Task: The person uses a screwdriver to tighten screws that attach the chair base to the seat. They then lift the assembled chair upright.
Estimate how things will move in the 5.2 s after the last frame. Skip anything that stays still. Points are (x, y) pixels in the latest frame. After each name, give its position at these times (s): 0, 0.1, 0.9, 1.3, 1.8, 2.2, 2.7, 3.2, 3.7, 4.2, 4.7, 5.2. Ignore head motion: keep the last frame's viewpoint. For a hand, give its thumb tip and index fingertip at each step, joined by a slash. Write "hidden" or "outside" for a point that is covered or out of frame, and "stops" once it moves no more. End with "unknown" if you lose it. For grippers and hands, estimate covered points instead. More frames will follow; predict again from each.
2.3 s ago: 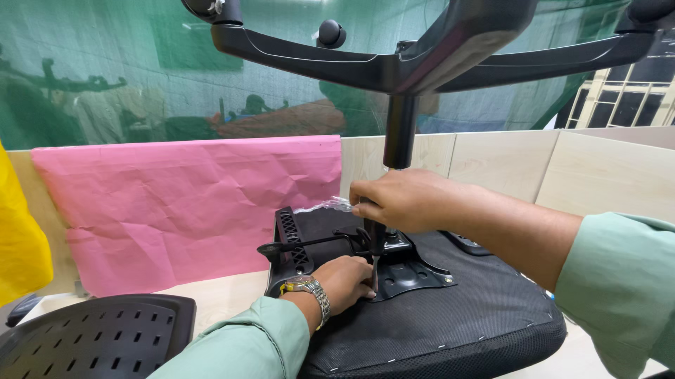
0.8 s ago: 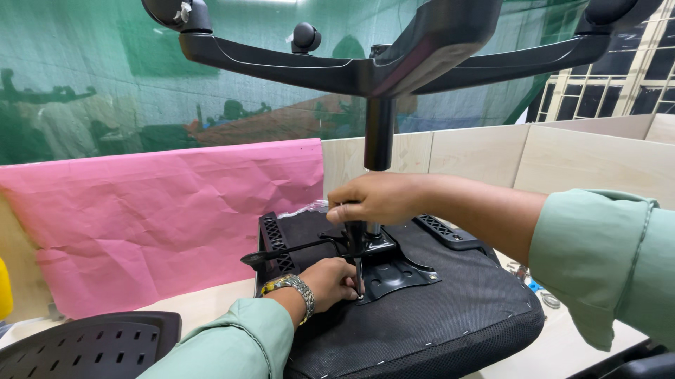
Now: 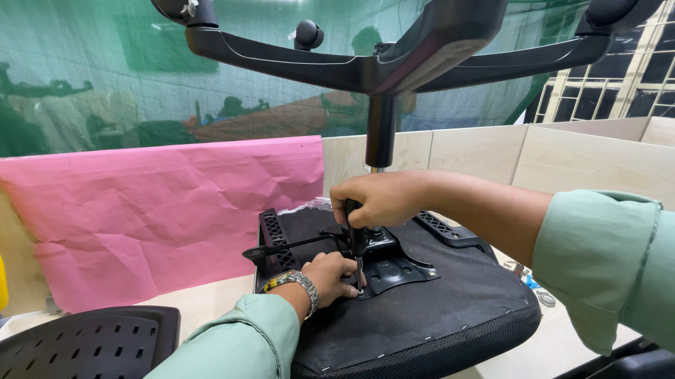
black-handled screwdriver: (356, 240) (356, 240) (359, 245) (359, 243) (358, 237) (365, 234) (364, 237) (370, 233) (364, 236) (360, 239) stops
right hand: (350, 224)/(342, 221) (343, 219)/(341, 211) (357, 238)/(328, 235) (356, 232)/(340, 226) (346, 224)/(329, 212) (345, 202)/(348, 198) (340, 202)/(340, 196) (355, 200)/(360, 193) (345, 202)/(358, 201) (337, 218)/(347, 198) (343, 221)/(348, 210) (340, 221)/(335, 204)

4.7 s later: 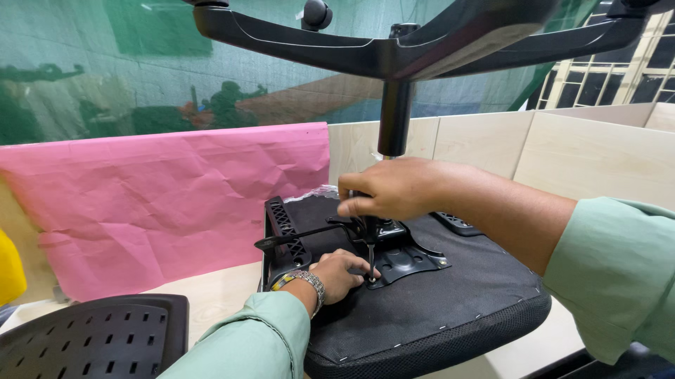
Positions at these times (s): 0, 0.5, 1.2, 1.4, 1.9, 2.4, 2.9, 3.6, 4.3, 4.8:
left hand: (363, 283)/(377, 279) (357, 286)/(373, 282) (361, 285)/(374, 280) (365, 288)/(372, 285) (377, 291)/(376, 283) (376, 290)/(371, 282) (372, 291)/(372, 282) (376, 209)/(380, 204) (380, 215)/(382, 214) (377, 210)/(381, 213)
right hand: (353, 213)/(358, 201) (351, 213)/(345, 195) (355, 201)/(359, 191) (357, 206)/(340, 193) (361, 203)/(353, 188) (349, 198)/(346, 188) (341, 195)/(342, 189) (342, 192)/(346, 176) (343, 197)/(363, 187) (342, 200)/(353, 192)

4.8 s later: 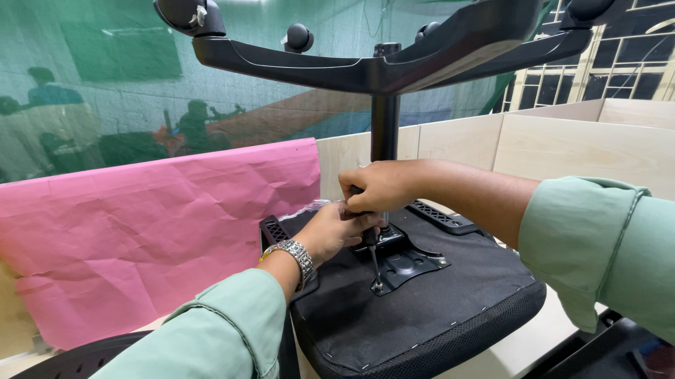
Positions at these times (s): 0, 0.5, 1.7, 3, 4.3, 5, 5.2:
left hand: (378, 216)/(381, 219) (387, 220)/(378, 218) (378, 218)/(376, 217) (372, 218)/(375, 223) (375, 225)/(374, 224) (376, 230)/(372, 227) (380, 233)/(367, 235)
right hand: (345, 210)/(352, 201) (352, 204)/(355, 198) (351, 207)/(353, 199) (358, 210)/(354, 205) (359, 212)/(357, 208) (358, 213)/(351, 209) (338, 219)/(343, 204)

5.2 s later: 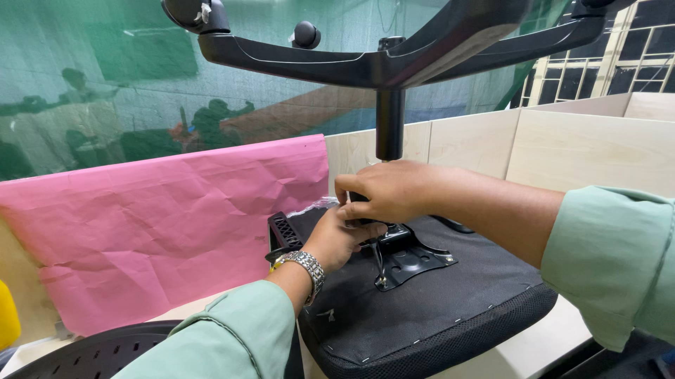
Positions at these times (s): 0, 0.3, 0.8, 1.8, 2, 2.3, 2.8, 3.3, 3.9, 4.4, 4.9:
left hand: (389, 230)/(376, 231) (393, 226)/(377, 221) (389, 221)/(378, 222) (381, 215)/(374, 226) (384, 205)/(378, 219) (372, 202)/(371, 205) (381, 201)/(359, 207) (378, 209)/(374, 211) (385, 212)/(385, 210) (394, 215)/(375, 211) (386, 212)/(373, 206)
right hand: (345, 215)/(351, 200) (350, 205)/(359, 198) (338, 200)/(340, 172) (351, 190)/(353, 181) (350, 185)/(352, 178) (355, 183)/(353, 175) (357, 183)/(356, 172) (358, 181)/(354, 174) (369, 177)/(370, 168) (358, 180)/(374, 174) (366, 182)/(356, 176)

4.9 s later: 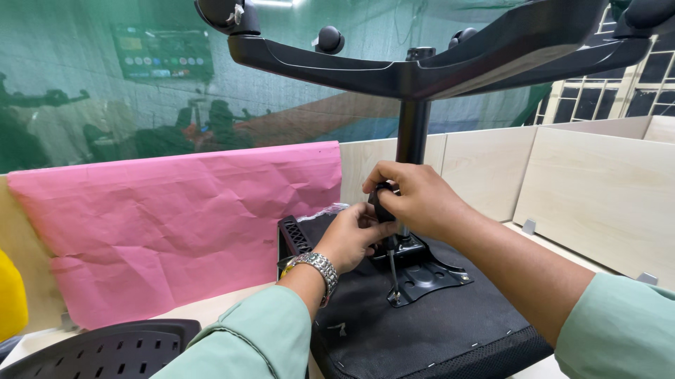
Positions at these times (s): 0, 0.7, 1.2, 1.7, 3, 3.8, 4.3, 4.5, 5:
left hand: (398, 226)/(385, 219) (406, 226)/(402, 222) (404, 228)/(385, 221) (397, 221)/(393, 226) (406, 222)/(390, 214) (401, 217)/(399, 218) (396, 220)/(399, 222) (402, 230)/(397, 227) (405, 231)/(388, 214)
right hand: (382, 194)/(371, 188) (381, 190)/(385, 188) (377, 194)/(381, 186) (388, 190)/(385, 182) (383, 194)/(385, 185) (382, 195)/(384, 184) (379, 194)/(378, 183) (387, 197)/(375, 179) (376, 204)/(370, 188)

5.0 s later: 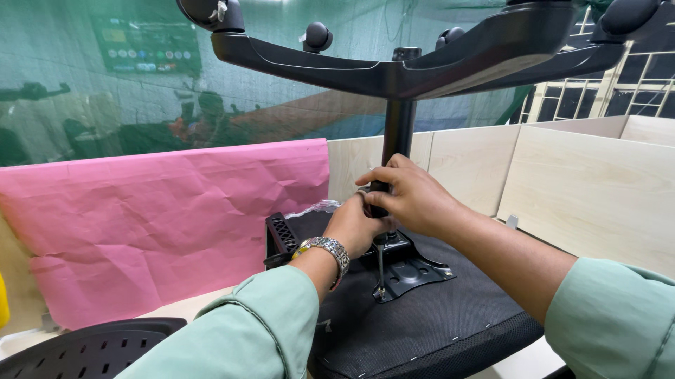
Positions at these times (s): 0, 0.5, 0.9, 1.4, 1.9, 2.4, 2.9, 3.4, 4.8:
left hand: (395, 224)/(377, 208) (390, 217)/(379, 209) (390, 220)/(379, 215) (398, 224)/(382, 216) (398, 221)/(387, 210) (396, 215)/(391, 210) (390, 209)/(391, 210) (393, 220)/(377, 211) (387, 209)/(385, 207)
right hand: (366, 199)/(359, 183) (366, 201)/(374, 178) (376, 191)/(383, 175) (373, 186)/(388, 174) (370, 188)/(387, 176) (365, 188)/(381, 178) (379, 185)/(382, 173) (364, 196)/(381, 177) (369, 192)/(374, 174)

